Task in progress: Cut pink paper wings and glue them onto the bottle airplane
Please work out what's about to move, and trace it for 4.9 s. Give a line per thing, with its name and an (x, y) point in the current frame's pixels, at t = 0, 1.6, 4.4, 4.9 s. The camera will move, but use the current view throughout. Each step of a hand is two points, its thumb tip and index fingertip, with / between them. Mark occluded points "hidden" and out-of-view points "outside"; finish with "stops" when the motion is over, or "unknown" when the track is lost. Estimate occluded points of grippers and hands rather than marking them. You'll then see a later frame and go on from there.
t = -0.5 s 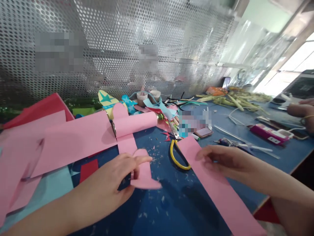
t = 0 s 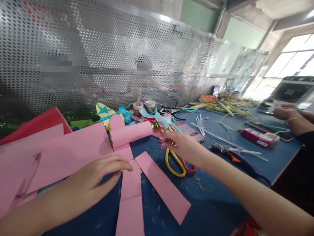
short pink paper strip: (163, 187) (164, 194) hidden (149, 178)
white marker with green end: hidden (165, 158) (181, 133) (177, 137)
left hand: (119, 177)/(133, 172) (156, 209)/(176, 200) unknown
right hand: (168, 145)/(162, 143) (153, 159)/(162, 161) (183, 136)/(174, 132) (184, 139)/(170, 136)

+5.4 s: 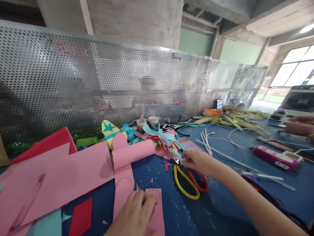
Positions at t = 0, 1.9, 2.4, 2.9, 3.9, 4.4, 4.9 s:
short pink paper strip: (155, 215) hidden (144, 199) (144, 201) (149, 201) (149, 201) (132, 204)
scissors with yellow and red handles: (184, 172) hidden (167, 187) (164, 187) hidden hidden (167, 189)

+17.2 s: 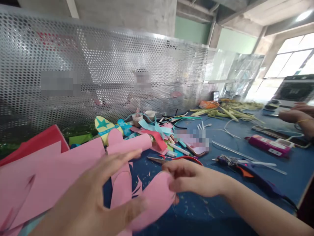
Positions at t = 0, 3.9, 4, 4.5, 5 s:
short pink paper strip: (150, 205) (135, 202) stops
scissors with yellow and red handles: (178, 161) (157, 184) (157, 184) (155, 185) (164, 170)
left hand: (143, 194)/(137, 157) (134, 169)/(134, 182) (134, 169)/(135, 182) (130, 169)/(136, 183) (131, 166)/(134, 181)
right hand: (165, 188)/(171, 191) (156, 219)/(151, 209) (155, 220)/(151, 210) (149, 220)/(141, 206) (154, 183)/(166, 190)

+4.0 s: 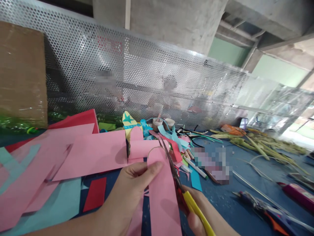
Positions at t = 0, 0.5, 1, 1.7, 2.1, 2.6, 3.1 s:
short pink paper strip: (163, 195) (164, 195) (161, 195) (156, 206) (159, 207) (151, 180) (144, 151)
scissors with yellow and red handles: (182, 189) (179, 189) (185, 178) (198, 197) (198, 197) (193, 190) (202, 170)
left hand: (167, 165)/(162, 178) (164, 164)/(163, 179) (163, 162)/(161, 176) (171, 171)/(155, 187) (172, 183)/(167, 187) (161, 162)/(156, 160) (147, 139)/(145, 138)
right hand: (188, 218)/(168, 212) (180, 216)/(158, 204) (178, 186)/(182, 200) (189, 173)/(185, 179) (183, 168)/(183, 174) (195, 193)/(204, 191) (201, 182)/(198, 178)

